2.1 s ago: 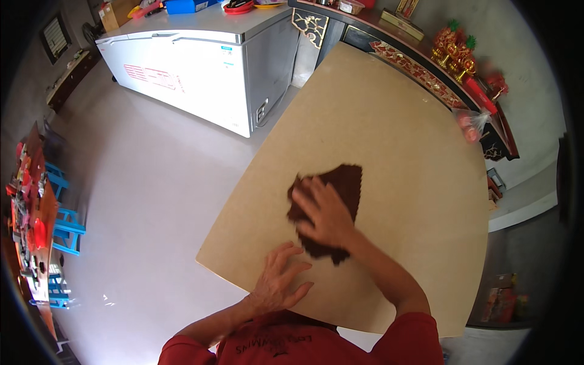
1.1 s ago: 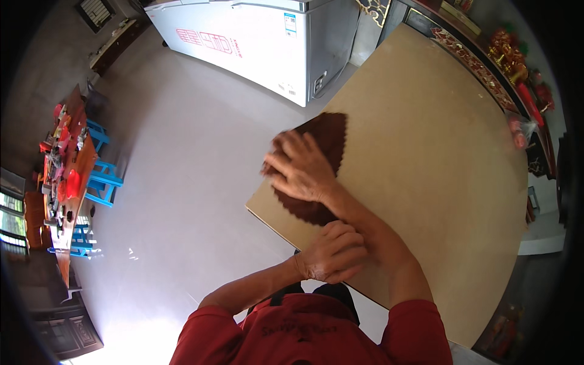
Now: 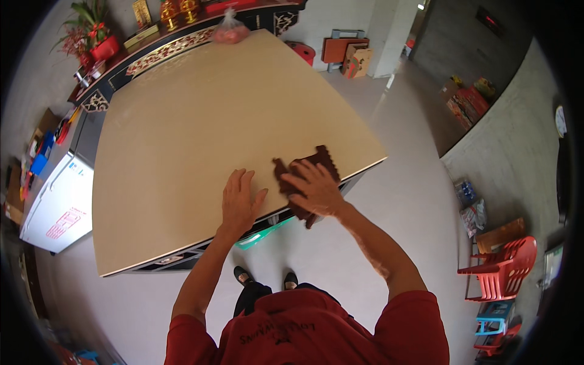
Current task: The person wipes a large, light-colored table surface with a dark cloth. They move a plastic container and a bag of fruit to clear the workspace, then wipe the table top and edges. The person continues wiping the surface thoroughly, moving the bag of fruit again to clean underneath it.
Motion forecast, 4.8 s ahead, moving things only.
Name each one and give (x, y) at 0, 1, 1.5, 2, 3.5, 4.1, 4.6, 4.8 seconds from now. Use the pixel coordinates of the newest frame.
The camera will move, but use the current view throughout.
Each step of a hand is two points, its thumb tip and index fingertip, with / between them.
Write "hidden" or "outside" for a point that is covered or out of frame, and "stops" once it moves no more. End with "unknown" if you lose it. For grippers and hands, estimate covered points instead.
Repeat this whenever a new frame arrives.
dark brown cloth: (308, 184) (345, 125) (350, 128) (358, 137) (369, 143) (308, 150) (310, 169) (349, 162)
left hand: (265, 193)/(253, 174) (286, 203)/(271, 179) (341, 168)/(326, 149) (346, 156)/(330, 146) (350, 162)/(336, 160) (357, 158)/(337, 158) (363, 156)/(338, 158) (363, 156)/(334, 159)
right hand: (293, 199)/(287, 177) (330, 114)/(329, 98) (337, 133)/(330, 113) (347, 149)/(334, 131) (373, 166)/(354, 154) (298, 168)/(281, 167) (309, 192)/(295, 194) (351, 183)/(336, 184)

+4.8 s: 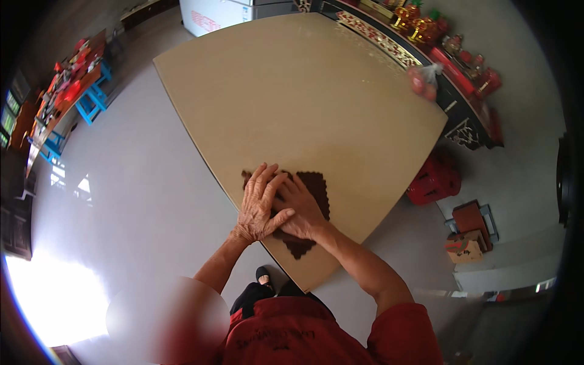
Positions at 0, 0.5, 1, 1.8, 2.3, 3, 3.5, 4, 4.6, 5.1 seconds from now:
dark brown cloth: (297, 208) (331, 200) (332, 135) (329, 156) (325, 219) (374, 160) (365, 115) (362, 164) (327, 115) (349, 95)
left hand: (298, 213)/(284, 174) (294, 212)/(281, 182) (289, 216)/(278, 187) (277, 205)/(273, 184) (268, 200)/(266, 180) (266, 211)/(265, 188) (287, 207)/(277, 186) (323, 182)/(314, 160) (323, 190)/(313, 167) (314, 194)/(308, 172)
right hand: (269, 215)/(262, 192) (308, 209)/(299, 186) (319, 127)/(307, 109) (308, 151)/(309, 127) (303, 227)/(302, 206) (362, 155)/(354, 137) (354, 105)/(350, 95) (342, 172)/(336, 150) (311, 111)/(304, 103) (338, 83)/(338, 75)

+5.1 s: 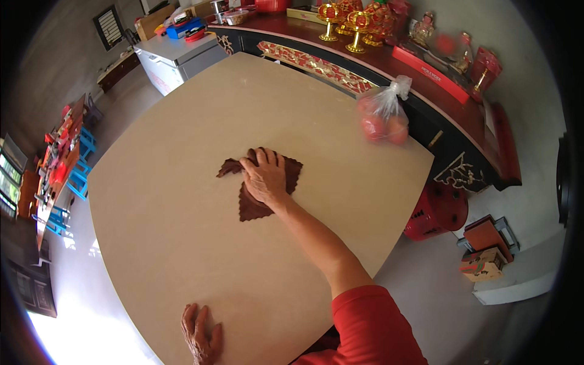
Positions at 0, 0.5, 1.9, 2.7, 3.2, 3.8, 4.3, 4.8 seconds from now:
dark brown cloth: (265, 182) (272, 214) (316, 180) (268, 156) (338, 180) (409, 168) (402, 180) (358, 241)
left hand: (218, 328)/(206, 311) (220, 322)/(203, 303) (221, 326)/(207, 309) (214, 327)/(204, 311) (207, 325)/(200, 310) (202, 329)/(196, 312) (205, 324)/(199, 307) (213, 315)/(204, 301)
right hand: (247, 170)/(244, 160) (245, 215)/(242, 196) (297, 180)/(288, 167) (245, 154)/(244, 139) (321, 176)/(314, 162) (404, 160)/(402, 147) (397, 170)/(399, 156) (343, 234)/(349, 215)

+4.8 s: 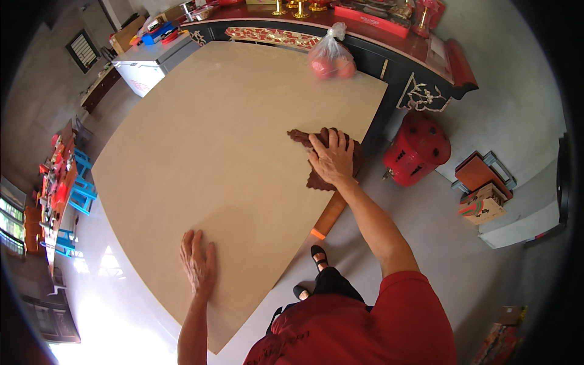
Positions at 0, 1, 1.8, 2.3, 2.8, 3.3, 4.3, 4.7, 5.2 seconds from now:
dark brown cloth: (328, 158) (316, 151) (265, 107) (235, 204) (226, 284) (176, 271) (283, 203) (299, 125) (351, 109)
left hand: (210, 247)/(200, 233) (208, 252)/(203, 240) (213, 255)/(203, 242) (211, 246)/(187, 233) (218, 326)/(198, 320) (212, 323)/(185, 323) (224, 301)/(202, 291) (276, 212)/(257, 198) (326, 72)/(304, 61)
right hand: (314, 154)/(314, 135) (300, 156)/(290, 138) (245, 116)/(241, 102) (223, 225)/(204, 205) (224, 307)/(202, 301) (163, 288)/(150, 277) (265, 211)/(252, 197) (284, 130)/(274, 117) (336, 112)/(329, 99)

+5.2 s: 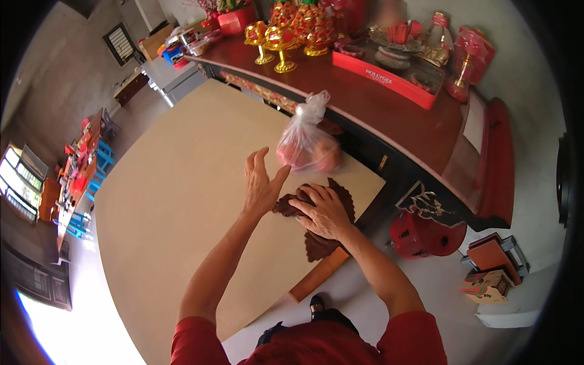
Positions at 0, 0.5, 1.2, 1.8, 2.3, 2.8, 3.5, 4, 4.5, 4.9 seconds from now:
dark brown cloth: (321, 215) (331, 208) (333, 201) (313, 216) (267, 246) (236, 207) (262, 134) (271, 195) (307, 204) (287, 152)
clear plastic bag of fruit: (308, 141) (312, 145) (183, 225) (144, 268) stops
left hand: (288, 170)/(265, 149) (296, 121)/(291, 122) (151, 206)/(163, 203) (118, 250)/(128, 245) (135, 252)/(126, 245) (226, 230)/(205, 216) (228, 222)/(209, 212) (230, 221)/(208, 209) (229, 229)/(213, 214) (229, 233)/(212, 217)
right hand: (300, 216)/(294, 200) (312, 199)/(312, 182) (319, 191)/(319, 176) (300, 211)/(295, 193) (256, 250)/(242, 236) (221, 213)/(212, 205) (249, 132)/(247, 124) (264, 201)/(250, 192) (292, 209)/(279, 195) (268, 153)/(263, 141)

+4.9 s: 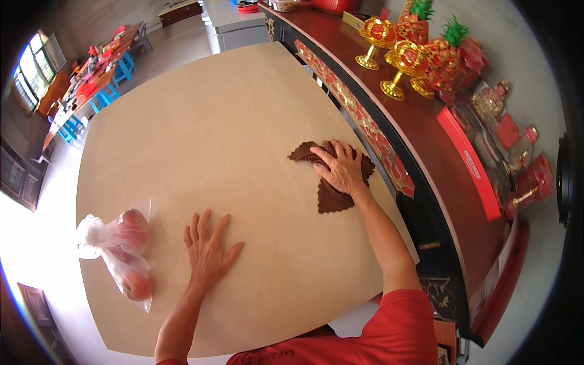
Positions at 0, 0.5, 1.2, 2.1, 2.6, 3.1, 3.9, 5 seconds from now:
dark brown cloth: (338, 175) (325, 118) (342, 155) (375, 263) (322, 252) (331, 146) (285, 175) (309, 341)
left hand: (240, 245)/(226, 219) (244, 249)/(230, 223) (243, 243)/(229, 216) (244, 237)/(231, 212) (245, 237)/(230, 214) (245, 240)/(232, 217) (244, 230)/(218, 203) (235, 230)/(230, 224)
right hand: (317, 167)/(316, 149) (312, 107)/(318, 96) (328, 150)/(333, 130) (372, 254)/(390, 241) (302, 246)/(296, 225) (317, 135)/(320, 122) (268, 178)/(261, 160) (301, 331)/(301, 316)

